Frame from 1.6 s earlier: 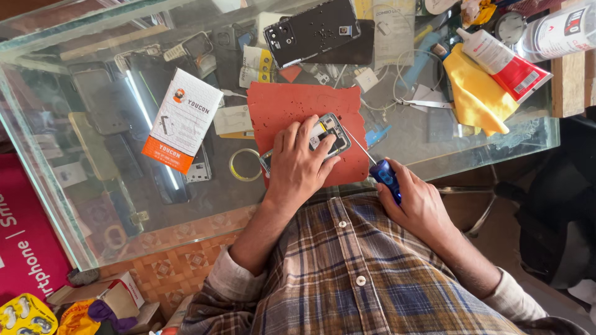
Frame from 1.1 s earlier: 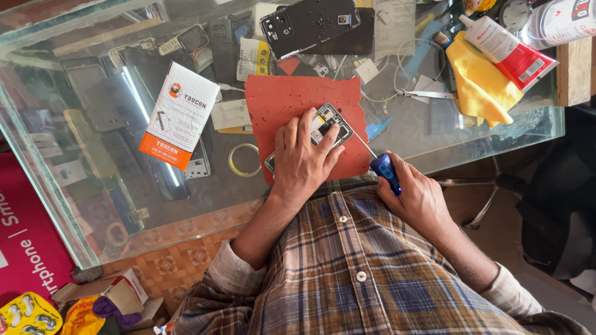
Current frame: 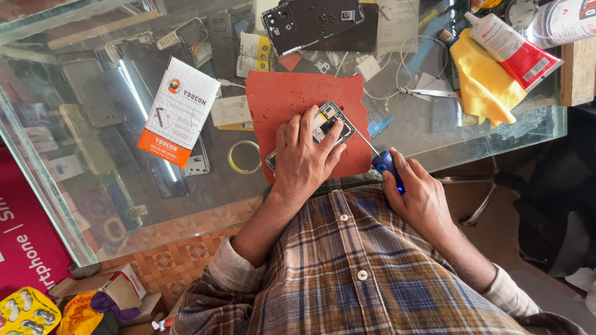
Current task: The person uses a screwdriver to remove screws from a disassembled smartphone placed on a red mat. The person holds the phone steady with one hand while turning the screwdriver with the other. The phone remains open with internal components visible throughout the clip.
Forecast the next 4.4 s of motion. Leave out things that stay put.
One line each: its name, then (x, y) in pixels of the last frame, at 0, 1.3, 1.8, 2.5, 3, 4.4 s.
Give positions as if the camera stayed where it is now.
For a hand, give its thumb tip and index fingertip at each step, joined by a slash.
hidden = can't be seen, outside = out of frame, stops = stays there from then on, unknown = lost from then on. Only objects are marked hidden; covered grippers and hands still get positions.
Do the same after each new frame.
opened smartphone: (310, 138) (307, 137) (294, 129) (294, 131) (293, 131) (302, 131)
blue electric screwdriver: (387, 167) (391, 135) (392, 130) (388, 127) (388, 126) (369, 142)
left hand: (342, 146)/(338, 120) (339, 150)/(338, 121) (322, 150)/(328, 122) (354, 140)/(302, 103) (346, 137)/(311, 110) (336, 168)/(313, 130)
right hand: (385, 175)/(392, 149) (390, 149)/(390, 117) (390, 142)/(387, 110) (389, 138)/(385, 106) (389, 138)/(384, 107) (372, 149)/(366, 117)

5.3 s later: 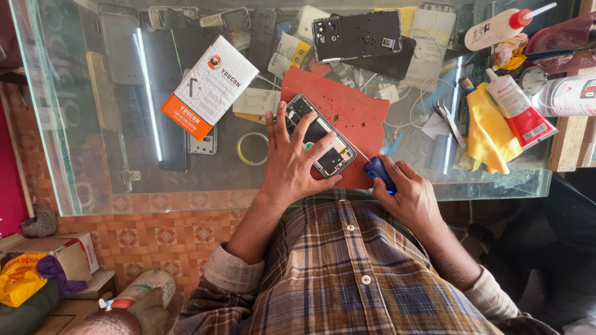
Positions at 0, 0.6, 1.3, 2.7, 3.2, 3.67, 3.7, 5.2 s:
blue electric screwdriver: (379, 173) (376, 173) (372, 168) (372, 159) (370, 155) (367, 152) (367, 152) (384, 172)
right hand: (377, 181)/(381, 155) (374, 182)/(379, 156) (369, 176)/(375, 150) (369, 169)/(373, 140) (366, 165)/(372, 137) (362, 163)/(369, 134) (362, 163)/(368, 134) (382, 181)/(382, 152)

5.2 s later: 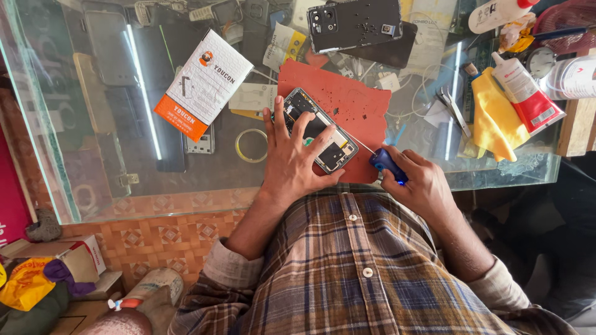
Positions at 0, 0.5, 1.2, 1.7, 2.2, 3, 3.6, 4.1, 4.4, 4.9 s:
blue electric screwdriver: (387, 165) (390, 169) (389, 170) (384, 167) (378, 160) (374, 152) (370, 147) (361, 137) (358, 133) (358, 132)
right hand: (385, 174)/(385, 145) (387, 178)/(386, 149) (387, 179)/(386, 150) (383, 176)/(383, 147) (376, 169)/(378, 141) (370, 162)/(375, 133) (367, 158)/(372, 132) (356, 147)/(363, 121) stops

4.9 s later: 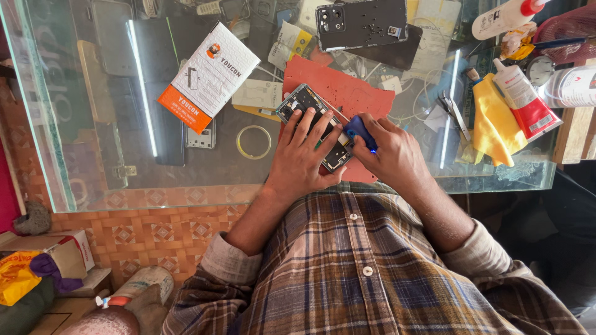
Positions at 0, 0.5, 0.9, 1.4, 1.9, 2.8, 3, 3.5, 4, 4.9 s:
blue electric screwdriver: (360, 132) (358, 128) (358, 128) (382, 160) (381, 163) (382, 169) (380, 166) (377, 154) (377, 153) (373, 148)
right hand: (356, 142)/(363, 117) (355, 137)/(361, 111) (354, 138)/(361, 112) (379, 169)/(382, 144) (379, 171)/(383, 147) (380, 177)/(383, 152) (379, 174)/(382, 149) (374, 162)/(378, 138) (376, 161)/(378, 136) (369, 157)/(374, 133)

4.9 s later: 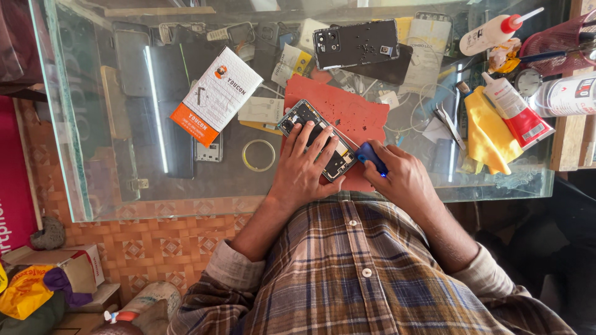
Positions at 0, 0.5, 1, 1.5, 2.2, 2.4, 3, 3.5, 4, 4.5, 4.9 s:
opened smartphone: (317, 140) (317, 140) (316, 140) (317, 141) (322, 136) (323, 136) (331, 148) stops
blue electric screwdriver: (371, 157) (358, 141) (354, 140) (376, 137) (408, 187) (407, 185) (400, 191) (397, 190) (397, 189) (395, 187) (393, 184)
left hand: (342, 176)/(336, 136) (341, 176)/(335, 137) (341, 176)/(334, 136) (344, 178)/(334, 138) (345, 181)/(346, 136) (340, 177)/(352, 140) (356, 158)/(344, 126) stops
right hand: (367, 166)/(372, 143) (355, 150)/(361, 125) (352, 149)/(358, 124) (373, 146)/(376, 120) (406, 197)/(407, 170) (404, 194)/(406, 167) (397, 199)/(404, 175) (395, 196)/(402, 173) (394, 196)/(401, 172) (393, 193)/(400, 170) (390, 190)/(398, 167)

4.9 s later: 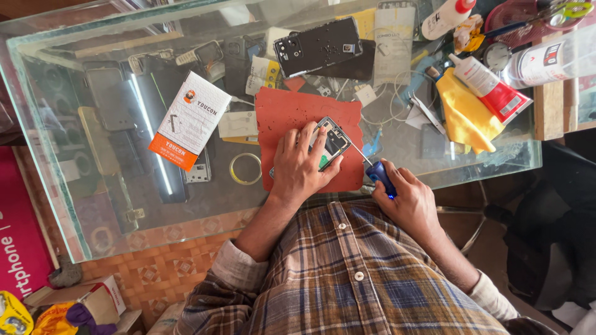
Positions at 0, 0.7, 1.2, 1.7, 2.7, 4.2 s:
blue electric screwdriver: (380, 178) (374, 167) (368, 166) (378, 160) (339, 169) (316, 213)
small metal nippers: (426, 114) (426, 114) (426, 114) (426, 114) (412, 150) (457, 130)
left hand: (337, 157)/(322, 129) (339, 157)/(321, 129) (341, 161)/(307, 123) (340, 158)/(319, 126) (349, 144)/(351, 135) (345, 189)/(338, 205)
right hand: (378, 184)/(383, 160) (371, 175)/(376, 152) (365, 172)/(369, 147) (377, 166)/(377, 144) (395, 139)/(397, 130) (443, 119)/(443, 122)

